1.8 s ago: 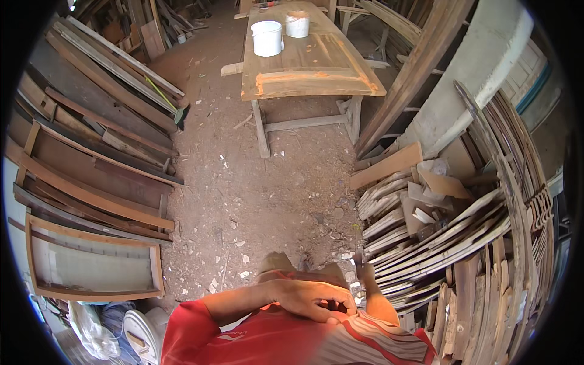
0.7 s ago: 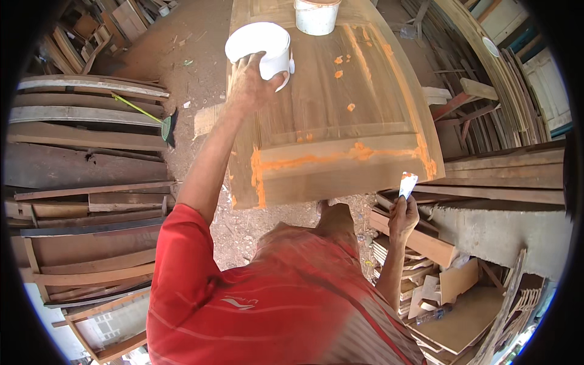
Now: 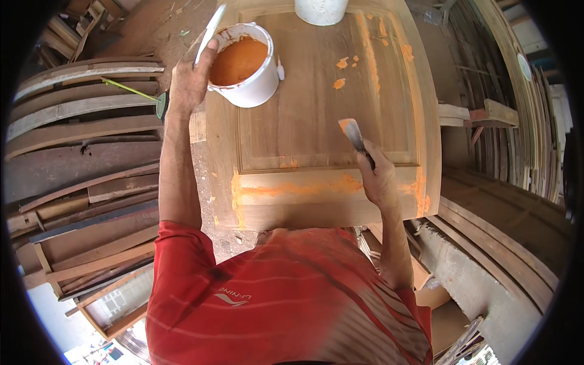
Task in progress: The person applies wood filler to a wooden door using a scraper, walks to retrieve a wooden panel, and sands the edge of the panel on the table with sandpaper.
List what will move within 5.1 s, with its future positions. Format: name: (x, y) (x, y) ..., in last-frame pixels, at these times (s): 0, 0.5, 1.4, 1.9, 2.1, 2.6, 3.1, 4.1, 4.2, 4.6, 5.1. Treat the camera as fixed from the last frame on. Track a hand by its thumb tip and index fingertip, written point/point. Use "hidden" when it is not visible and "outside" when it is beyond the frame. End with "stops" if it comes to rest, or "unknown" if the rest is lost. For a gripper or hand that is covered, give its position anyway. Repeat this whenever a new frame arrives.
metal scraper with dark handle: (356, 141) (217, 57) (238, 54) (290, 115) (308, 141) (300, 164) (289, 163) (282, 166) (282, 166) (286, 165) (296, 167)
round white bucket lid: (210, 35) (213, 36) hidden hidden (263, 57) (240, 61) stops
left hand: (213, 41)/(208, 39) (156, 58)/(170, 56) (168, 65)/(170, 56) (212, 83)/(201, 65) (252, 98)/(239, 76) (215, 182)/(207, 184) (214, 181)/(213, 182) (214, 179)/(216, 183) stops
right hand: (362, 153)/(361, 141) (228, 51)/(231, 48) (245, 58)/(252, 63) (297, 119)/(295, 121) (317, 143)/(312, 142) (311, 157)/(298, 159) (293, 149)/(286, 158) (288, 155)/(280, 161) (287, 156)/(280, 161) (295, 157)/(283, 159) (308, 172)/(295, 163)

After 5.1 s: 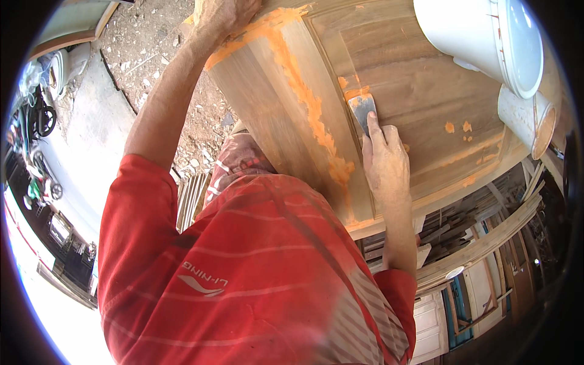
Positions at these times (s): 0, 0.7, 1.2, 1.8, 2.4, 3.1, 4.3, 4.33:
metal scraper with dark handle: (365, 115) (365, 113) (358, 122) (362, 101) (354, 79) (409, 125) (387, 92) (388, 92)
right hand: (365, 138)/(372, 112) (360, 134)/(370, 111) (351, 141)/(364, 120) (344, 106)/(368, 100) (331, 76)/(358, 82) (410, 139)/(419, 122) (396, 88)/(412, 93) (401, 85)/(416, 90)

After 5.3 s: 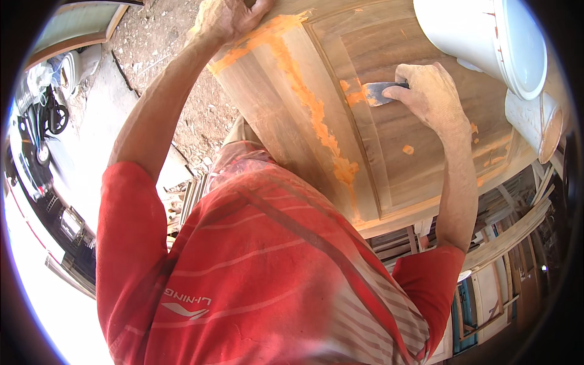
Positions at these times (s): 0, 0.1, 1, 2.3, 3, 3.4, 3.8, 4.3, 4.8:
metal scraper with dark handle: (382, 92) (385, 91) (389, 141) outside hidden (292, 80) (333, 133) (195, 1) hidden
right hand: (393, 89)/(407, 90) (395, 89)/(409, 91) (377, 148)/(391, 139) outside unknown

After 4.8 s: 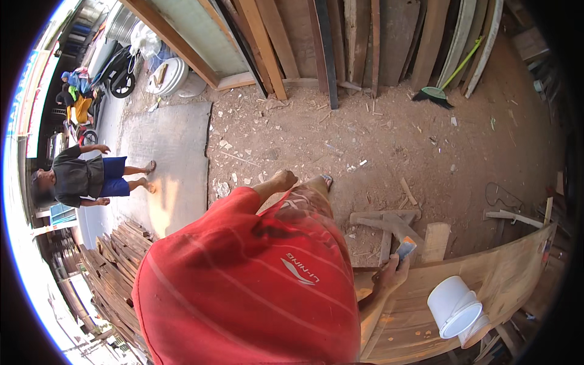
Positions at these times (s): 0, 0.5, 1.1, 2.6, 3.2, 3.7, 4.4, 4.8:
metal scraper with dark handle: (404, 251) (414, 169) (500, 181) (489, 313) (494, 322) (494, 309) (508, 304) (500, 309)
round white bucket lid: (462, 320) (462, 320) (462, 320) (462, 320) (475, 307) (487, 318) (497, 319) (501, 314)
left hand: (293, 183)/(293, 182) (295, 132)/(293, 137) (418, 97)/(414, 97) (517, 290)/(514, 303) (506, 296)/(498, 313) (513, 310)/(499, 319) (513, 307)/(504, 321) (513, 299)/(504, 316)
right hand: (398, 257)/(397, 253) (411, 176)/(411, 174) (500, 183)/(495, 182) (495, 308)/(489, 305) (495, 318)/(491, 318) (499, 304)/(493, 306) (510, 307)/(507, 307) (489, 317)/(486, 315)

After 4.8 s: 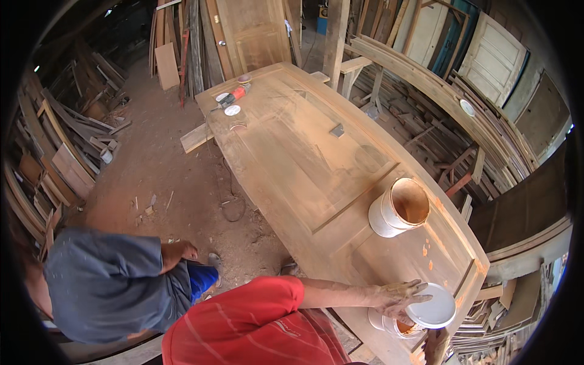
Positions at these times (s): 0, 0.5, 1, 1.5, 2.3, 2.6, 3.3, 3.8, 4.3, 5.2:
metal scraper with dark handle: (426, 338) (435, 345) (450, 305) (432, 313) (432, 304) (435, 292) (436, 280) (445, 283) (446, 289) (440, 294)
round white bucket lid: (430, 305) (417, 309) (416, 280) (416, 280) (416, 280) (416, 280) (416, 280) (413, 268) (410, 280) (417, 281)
left hand: (405, 323)/(431, 292) (400, 330)/(422, 300) (337, 283)/(338, 276) (312, 258)/(314, 254) (275, 220)/(276, 217) (269, 216)/(272, 214) (278, 234)/(280, 232) (397, 276)/(416, 262) (397, 296)/(424, 272) (402, 298)/(430, 283)
right hand: (436, 324)/(433, 329) (429, 348)/(423, 352) (441, 302)/(437, 311) (424, 312)/(419, 319) (422, 302)/(428, 307) (424, 289)/(435, 294) (423, 287)/(434, 284) (436, 291)/(447, 288) (438, 292)/(442, 294) (432, 302)/(435, 300)

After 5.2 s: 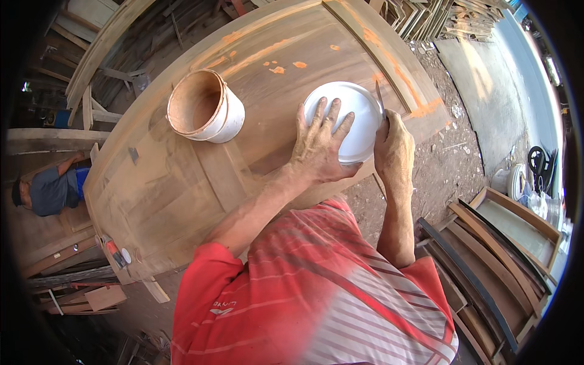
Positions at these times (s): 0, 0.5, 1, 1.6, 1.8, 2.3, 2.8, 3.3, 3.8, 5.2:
metal scraper with dark handle: (381, 102) (380, 113) (362, 180) (366, 179) (366, 173) (377, 160) (352, 138) (347, 159) (345, 159) (344, 155)
round white bucket lid: (341, 122) (338, 124) (333, 125) (335, 118) (336, 116) (339, 109) (323, 94) (321, 105) hidden (311, 100)
left hand: (355, 162)/(352, 114) (350, 169)/(349, 116) (335, 168)/(338, 116) unknown
right hand: (385, 123)/(385, 114) (388, 132)/(389, 123) (364, 191)/(353, 192) (366, 189)/(355, 188) (365, 183)/(355, 181) (376, 178)/(365, 174) (369, 139)/(368, 137) (363, 150)/(362, 152) (362, 151)/(363, 153) (352, 155)/(360, 150)

